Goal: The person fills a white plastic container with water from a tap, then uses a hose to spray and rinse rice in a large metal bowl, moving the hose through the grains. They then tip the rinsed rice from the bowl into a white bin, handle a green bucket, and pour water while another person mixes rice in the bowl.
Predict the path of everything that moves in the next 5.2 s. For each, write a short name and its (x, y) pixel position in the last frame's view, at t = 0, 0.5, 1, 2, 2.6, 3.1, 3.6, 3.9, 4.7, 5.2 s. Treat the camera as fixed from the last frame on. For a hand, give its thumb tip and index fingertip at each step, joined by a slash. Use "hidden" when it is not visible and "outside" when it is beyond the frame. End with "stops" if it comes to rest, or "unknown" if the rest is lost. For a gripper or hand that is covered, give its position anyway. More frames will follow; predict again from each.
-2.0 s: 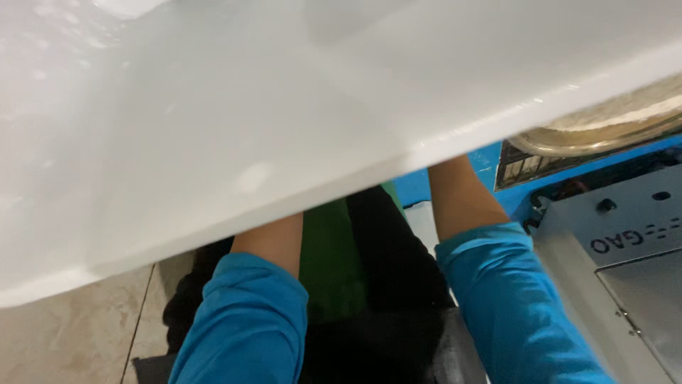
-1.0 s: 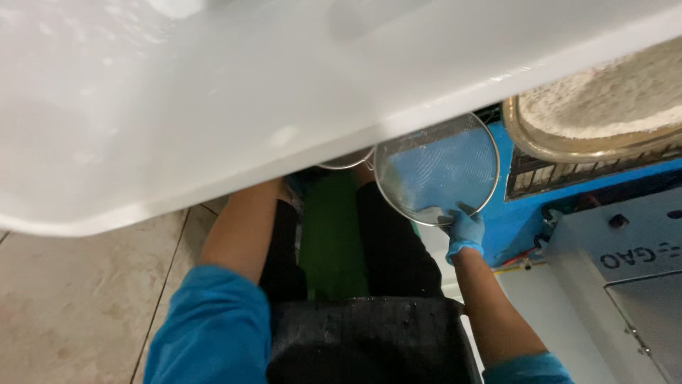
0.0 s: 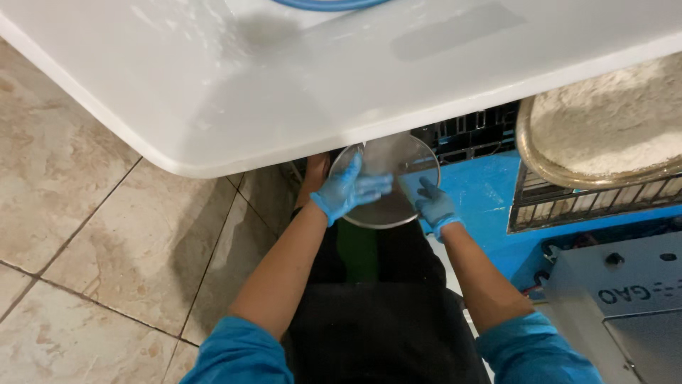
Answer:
large round mesh sieve: (385, 181) (423, 170) (418, 167) (501, 229) outside outside stops
small strainer with red handle: (352, 164) (345, 162) (372, 170) (405, 213) outside outside outside outside hidden hidden
left hand: (356, 157)/(375, 163) (312, 155)/(322, 166) (350, 165)/(356, 180) (404, 247)/(408, 254) (495, 301)/(483, 217) (195, 258)/(201, 241) (298, 130)/(320, 102) (464, 215)/(451, 188) (575, 317)/(565, 294) (462, 238)/(451, 227)
right hand: (411, 191)/(415, 165) (447, 197)/(457, 165) (457, 194)/(453, 161) (574, 301)/(557, 267) (489, 78)/outside (449, 220)/(449, 204) (378, 330)/(388, 315) (366, 337)/(364, 321) (366, 343)/(360, 329) (378, 238)/(374, 233)

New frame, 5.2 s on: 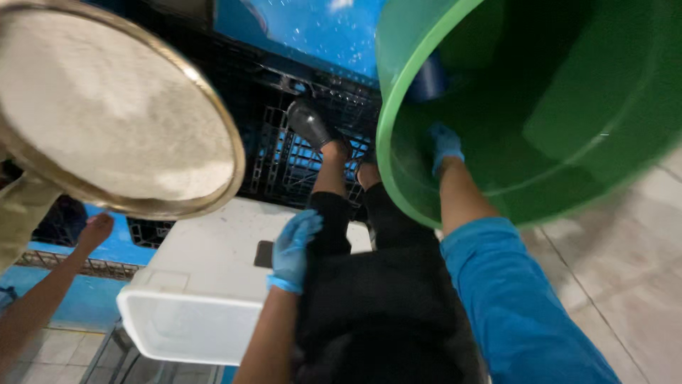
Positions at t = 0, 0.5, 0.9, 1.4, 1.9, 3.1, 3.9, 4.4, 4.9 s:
blue plastic water dipper: (426, 80) (426, 80) (450, 76) (496, 171) (435, 306) (373, 173) (368, 177) stops
left hand: (308, 221)/(314, 210) (392, 231)/(400, 220) (388, 224)/(404, 216) (401, 194)/(398, 176) (326, 185)/(321, 174) (282, 171)/(284, 172) (89, 158)/(120, 149) (64, 128)/(100, 113) (65, 16)/outside
right hand: (416, 121)/(421, 109) (414, 48)/(415, 39) (451, 55)/(442, 45) (546, 140)/(506, 121) (482, 302)/(455, 293) (374, 214)/(370, 207) outside unknown

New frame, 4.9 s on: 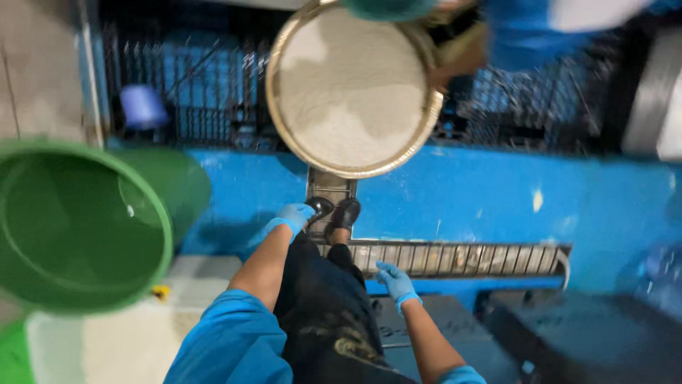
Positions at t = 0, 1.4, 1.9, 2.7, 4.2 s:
large perforated metal rice bowl: (354, 85) (375, 140) (366, 163) (367, 204) (258, 336)
right hand: (375, 264)/(372, 253) (397, 160)/(378, 160) (405, 227)/(389, 227) (427, 320)/(413, 295) outside

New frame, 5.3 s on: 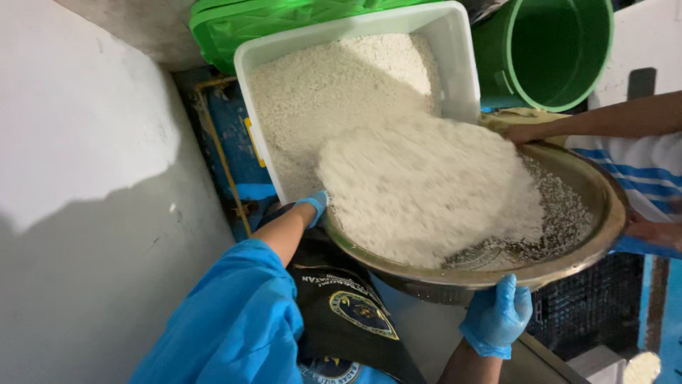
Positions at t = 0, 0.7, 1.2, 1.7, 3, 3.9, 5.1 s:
large perforated metal rice bowl: (469, 203) (485, 202) (498, 198) (497, 206) (512, 200) (537, 202) (543, 211)
left hand: (330, 188)/(335, 201) (320, 168)/(329, 178) (327, 164)/(337, 173) (329, 174)/(338, 183) (327, 175)/(337, 183) (348, 179)/(357, 189) (352, 184)/(362, 196)
right hand: (509, 284)/(506, 283) (521, 287)/(516, 277) (533, 281)/(527, 272) (529, 284)/(514, 288) (517, 273)/(517, 249) (523, 301)/(522, 292) (507, 313)/(522, 297)

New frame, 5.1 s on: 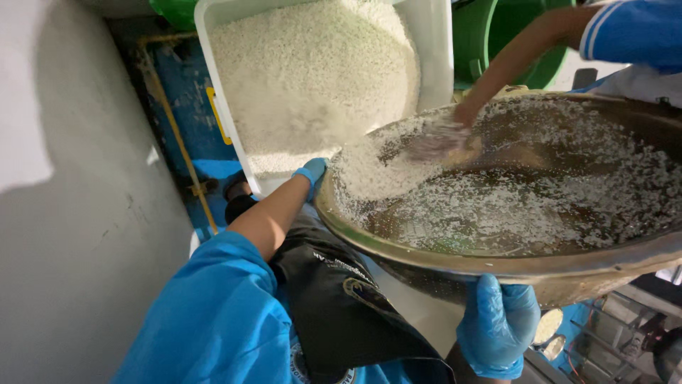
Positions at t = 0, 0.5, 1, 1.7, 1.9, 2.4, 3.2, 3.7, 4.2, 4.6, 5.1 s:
large perforated metal rice bowl: (511, 192) (511, 198) (485, 188) (463, 199) (461, 198) (452, 192) (465, 186) (475, 208) (497, 211) (495, 198) (503, 191)
left hand: (332, 159)/(341, 171) (335, 163)/(344, 175) (312, 143)/(309, 143) (292, 89)/(299, 79) (302, 86)/(303, 80) (219, 165)/(222, 172) (227, 161)/(228, 172) (227, 168)/(233, 175) (230, 163)/(236, 169) (223, 145)/(227, 151) (206, 140)/(213, 146)
right hand: (485, 280)/(497, 267) (473, 282)/(490, 267) (423, 285)/(438, 272) (368, 281)/(379, 273) (369, 280)/(381, 269) (423, 285)/(433, 277) (480, 296)/(487, 295) (535, 285)/(545, 281) (562, 286)/(575, 281) (533, 290)/(547, 286) (507, 260)/(534, 255)

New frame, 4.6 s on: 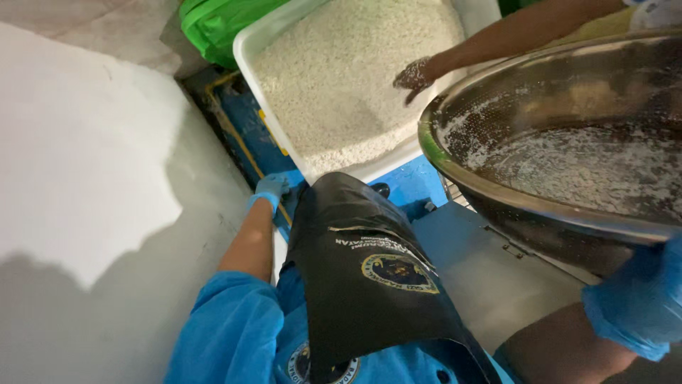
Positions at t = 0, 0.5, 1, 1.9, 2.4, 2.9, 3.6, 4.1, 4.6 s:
large perforated metal rice bowl: (575, 149) (574, 140) (577, 133) (555, 158) stops
left hand: (288, 165)/(293, 169) (274, 164)/(281, 168) (275, 150)/(281, 154) (320, 168)/(315, 167) (360, 146)/(352, 144) (410, 108)/(410, 113) (436, 147)/(435, 151) (440, 163)/(440, 164) (442, 174)/(442, 175)
right hand: (652, 249)/(674, 241) (597, 218)/(635, 207) (510, 202)/(517, 196) (426, 175)/(424, 177) (443, 162)/(439, 157) (491, 140)/(486, 141) (514, 23)/(513, 19) (524, 7)/outside (538, 25)/(555, 5)

